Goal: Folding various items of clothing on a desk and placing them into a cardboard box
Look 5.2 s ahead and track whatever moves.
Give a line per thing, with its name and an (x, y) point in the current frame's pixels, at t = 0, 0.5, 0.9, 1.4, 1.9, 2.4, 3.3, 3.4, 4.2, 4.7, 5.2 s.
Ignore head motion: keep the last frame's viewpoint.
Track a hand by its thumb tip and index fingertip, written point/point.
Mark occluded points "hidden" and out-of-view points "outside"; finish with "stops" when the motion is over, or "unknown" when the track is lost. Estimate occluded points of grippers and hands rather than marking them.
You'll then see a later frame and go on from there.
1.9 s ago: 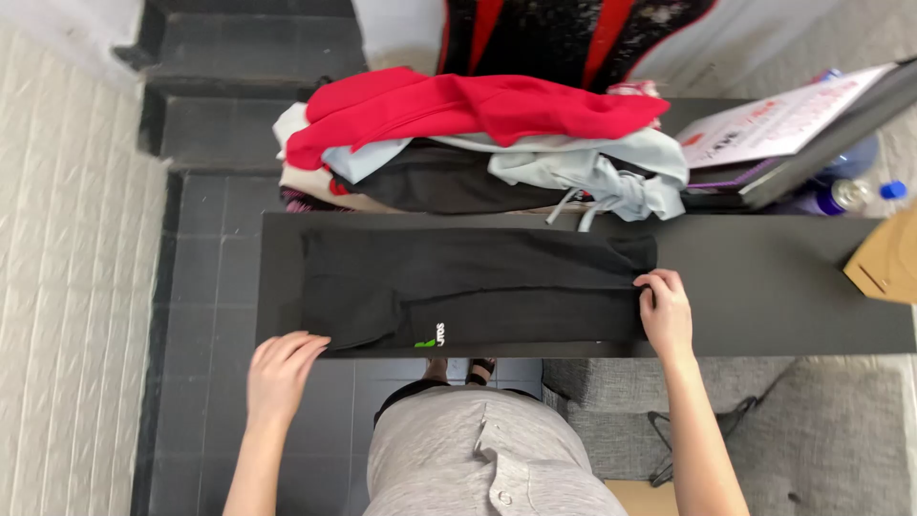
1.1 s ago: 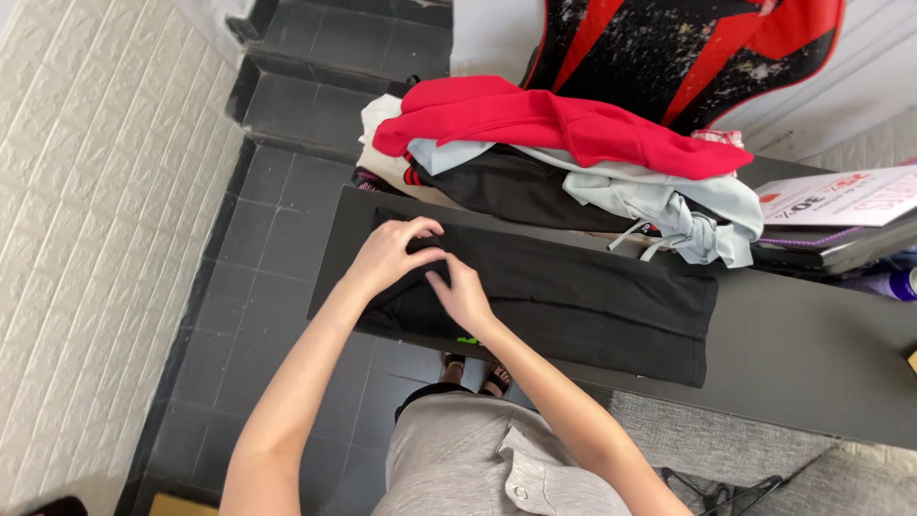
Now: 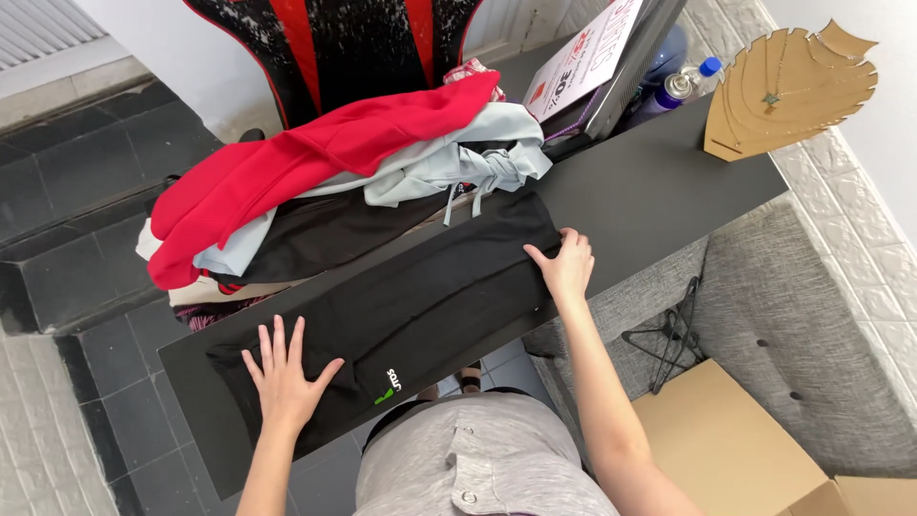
black T-shirt: (401, 318) (392, 333) (354, 347) (341, 356) (337, 369) (383, 318) (437, 302) (441, 309) (606, 247) (641, 211) (693, 163)
left hand: (339, 361)/(299, 320) (342, 358)/(301, 324) (286, 391)/(261, 384) (288, 443)/(250, 461) (280, 443)/(269, 452) (444, 372)/(430, 352) (399, 317)/(372, 291) (396, 313)/(375, 294) (584, 273)/(569, 282) (543, 293)/(542, 288) (491, 313)/(476, 293)
right hand: (527, 245)/(562, 233) (501, 254)/(507, 231) (388, 318)/(380, 291) (343, 335)/(350, 298) (267, 351)/(246, 339) (393, 260)/(380, 250) (486, 297)/(492, 274) (489, 316)/(514, 296) (650, 239)/(651, 236) (597, 248)/(614, 214) (646, 194)/(645, 184)

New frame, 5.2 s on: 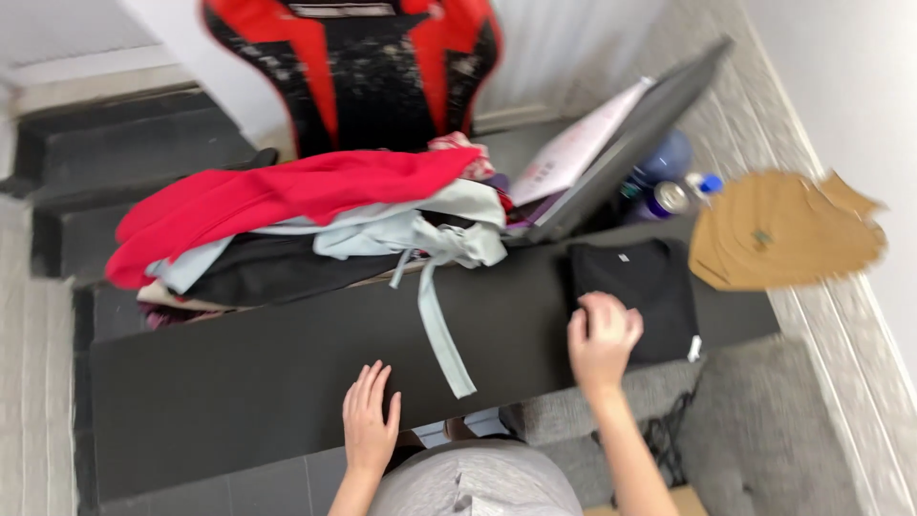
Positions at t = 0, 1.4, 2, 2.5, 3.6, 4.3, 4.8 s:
black T-shirt: (638, 294) (626, 312) stops
red strappy dress: (287, 193) (283, 342) (364, 336) (350, 365) (303, 374) (410, 330) (417, 280)
left hand: (396, 394)/(388, 369) (233, 318)/(242, 291) (269, 344)/(279, 305) (240, 387)/(251, 328) outside (266, 115)/(265, 116) (140, 70)/(111, 83)
right hand: (582, 314)/(581, 303) outside (304, 442)/(305, 455) (318, 447)/(336, 404) (428, 444)/(399, 409) outside outside

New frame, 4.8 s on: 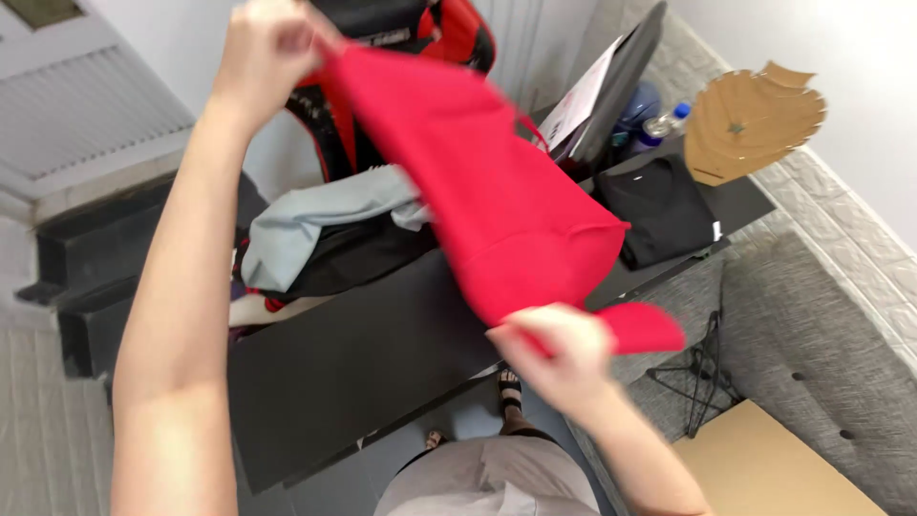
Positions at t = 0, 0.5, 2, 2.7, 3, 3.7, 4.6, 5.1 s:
red strappy dress: (502, 201) (409, 286) (415, 309) (407, 278) (407, 283) (416, 281) (422, 289) (431, 323)
left hand: (319, 38)/(306, 47) (255, 286)/(257, 271) (346, 439)/(350, 427) (338, 422)/(332, 404) (346, 444)/(345, 411) (329, 406)/(338, 394) (331, 274)/(310, 254) (356, 370)/(346, 355)
right hand: (498, 328)/(503, 325) (362, 445)/(350, 423) (559, 370)/(548, 351) (488, 307)/(497, 291) (522, 306)/(518, 298) (531, 297)/(537, 283) (441, 187)/(461, 180) (519, 288)/(516, 271)

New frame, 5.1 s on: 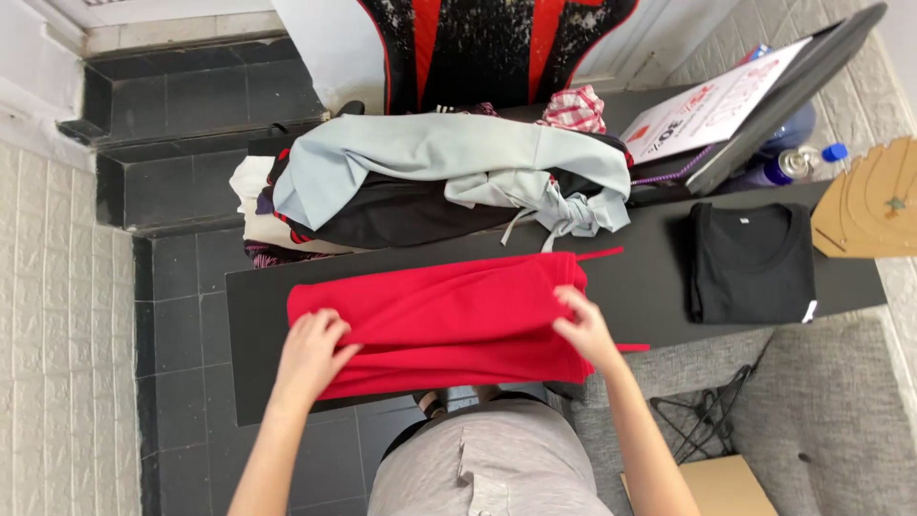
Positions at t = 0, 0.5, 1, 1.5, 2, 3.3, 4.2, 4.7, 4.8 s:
red strappy dress: (444, 325) (443, 331) (447, 330) (470, 317) (453, 308) (422, 343) (474, 332) (477, 323) (485, 333)
left hand: (355, 347)/(348, 329) (359, 350)/(350, 340) (442, 382)/(432, 334) (475, 372)/(463, 324) (456, 317)/(427, 289) (376, 349)/(369, 332) (369, 423)/(373, 407) (438, 331)/(417, 309) (447, 330)/(436, 311)
right hand: (551, 320)/(553, 300) (547, 312)/(554, 307) (550, 322)/(581, 318) (565, 304)/(584, 293) (443, 373)/(442, 328) (444, 335)/(449, 303) (446, 410)/(455, 360) (516, 330)/(538, 319) (519, 344)/(524, 334)

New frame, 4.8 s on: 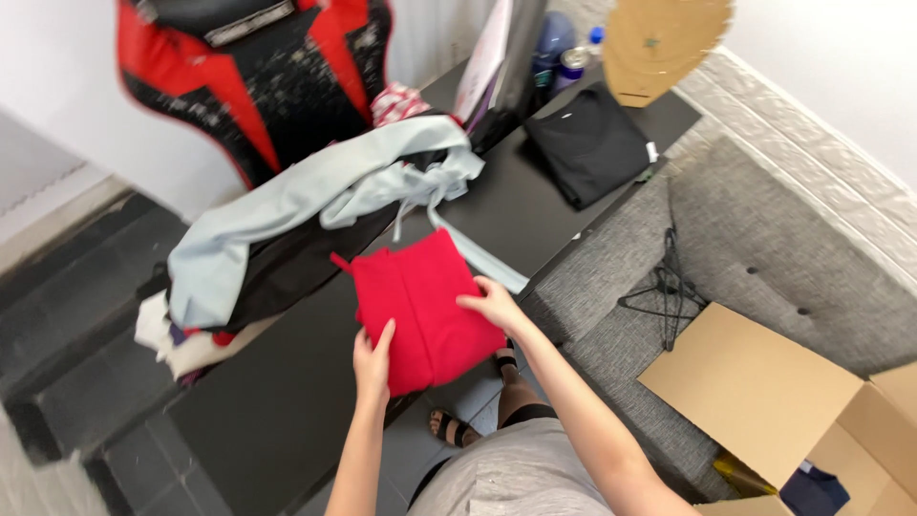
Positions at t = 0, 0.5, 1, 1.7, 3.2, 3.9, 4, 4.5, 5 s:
red strappy dress: (426, 310) (552, 252) (606, 80) (598, 107) (596, 124) (596, 124) (596, 124) hidden hidden
light blue garment with ties: (327, 186) (327, 186) (327, 186) (327, 186) (343, 191) (313, 262) (307, 272) (299, 424) outside
left hand: (390, 323)/(377, 317) (521, 259)/(515, 252) (584, 110)/(556, 99) (579, 140)/(552, 103) (449, 294)/(440, 287) (368, 333)/(363, 334) (361, 363)/(355, 355) outside outside
right hand: (457, 300)/(459, 291) (601, 247)/(592, 215) (644, 82)/(646, 54) (636, 98)/(645, 71) (442, 228)/(432, 217) (403, 295)/(360, 249) (382, 309)/(328, 270) outside outside

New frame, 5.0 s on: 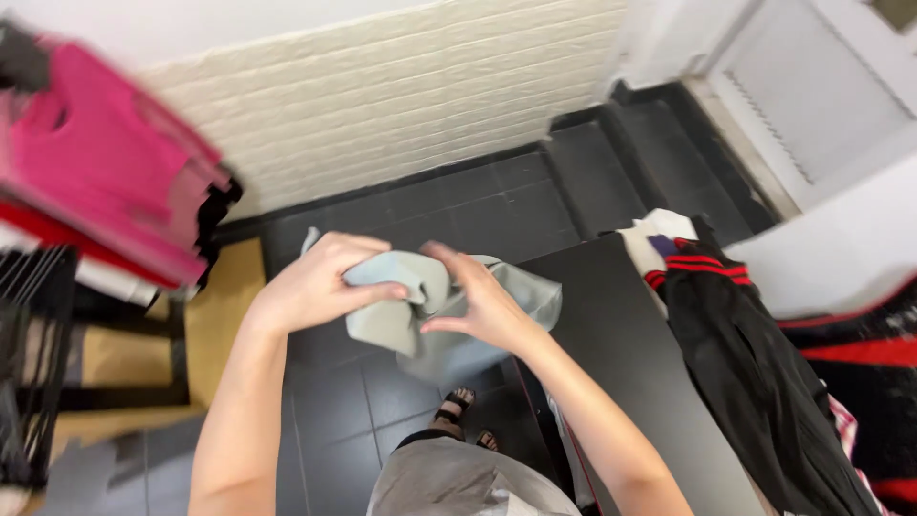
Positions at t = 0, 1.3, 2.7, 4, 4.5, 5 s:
light blue garment with ties: (430, 308) (341, 423) outside outside outside outside
left hand: (412, 290)/(374, 296) (267, 470)/(250, 426) outside outside outside outside
right hand: (414, 334)/(422, 244) (431, 398)/(419, 364) outside outside outside outside

